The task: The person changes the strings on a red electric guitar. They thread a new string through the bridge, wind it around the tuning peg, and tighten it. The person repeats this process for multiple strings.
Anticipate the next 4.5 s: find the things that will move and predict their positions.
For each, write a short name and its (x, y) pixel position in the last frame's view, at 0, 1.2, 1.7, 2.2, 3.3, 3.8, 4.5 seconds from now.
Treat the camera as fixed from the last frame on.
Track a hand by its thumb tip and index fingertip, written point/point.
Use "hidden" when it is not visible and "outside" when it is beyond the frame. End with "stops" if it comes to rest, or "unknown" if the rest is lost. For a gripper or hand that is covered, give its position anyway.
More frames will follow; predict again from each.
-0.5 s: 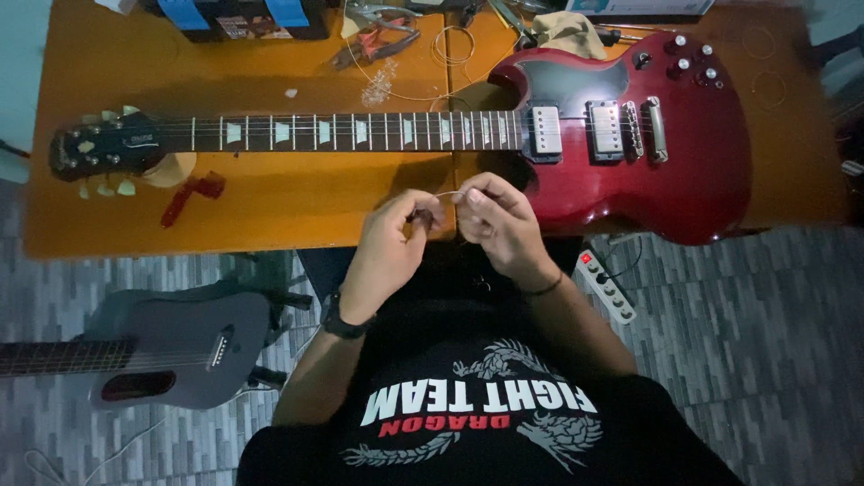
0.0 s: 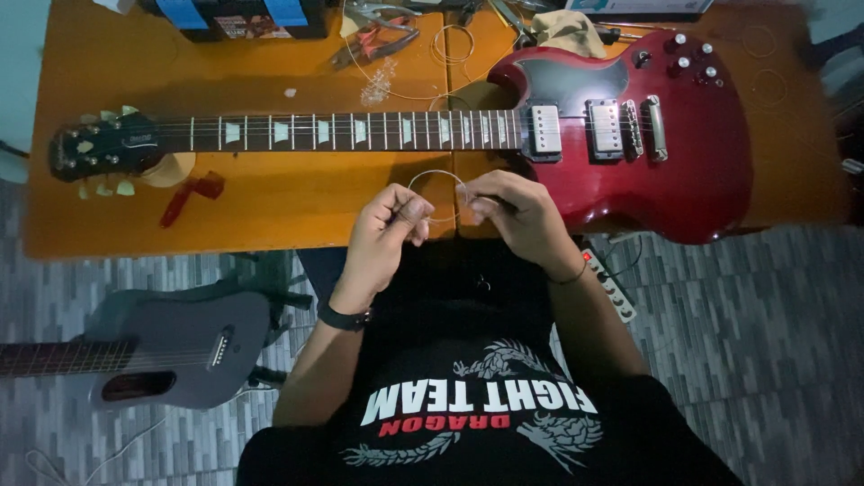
coiled guitar string: (437, 196) (435, 195) (435, 185) (424, 196) (426, 207) (434, 223) (384, 168)
left hand: (416, 200)/(426, 210) (427, 193)/(430, 204) (429, 202)/(430, 209) (418, 195)/(413, 199) (415, 210)/(411, 196) (429, 237)/(432, 234) (369, 167)/(367, 178)
right hand: (468, 199)/(460, 189) (447, 209)/(442, 175) (442, 197)/(445, 181) (443, 208)/(445, 203) (429, 217)/(432, 220) (432, 228)/(434, 229) (400, 179)/(392, 162)

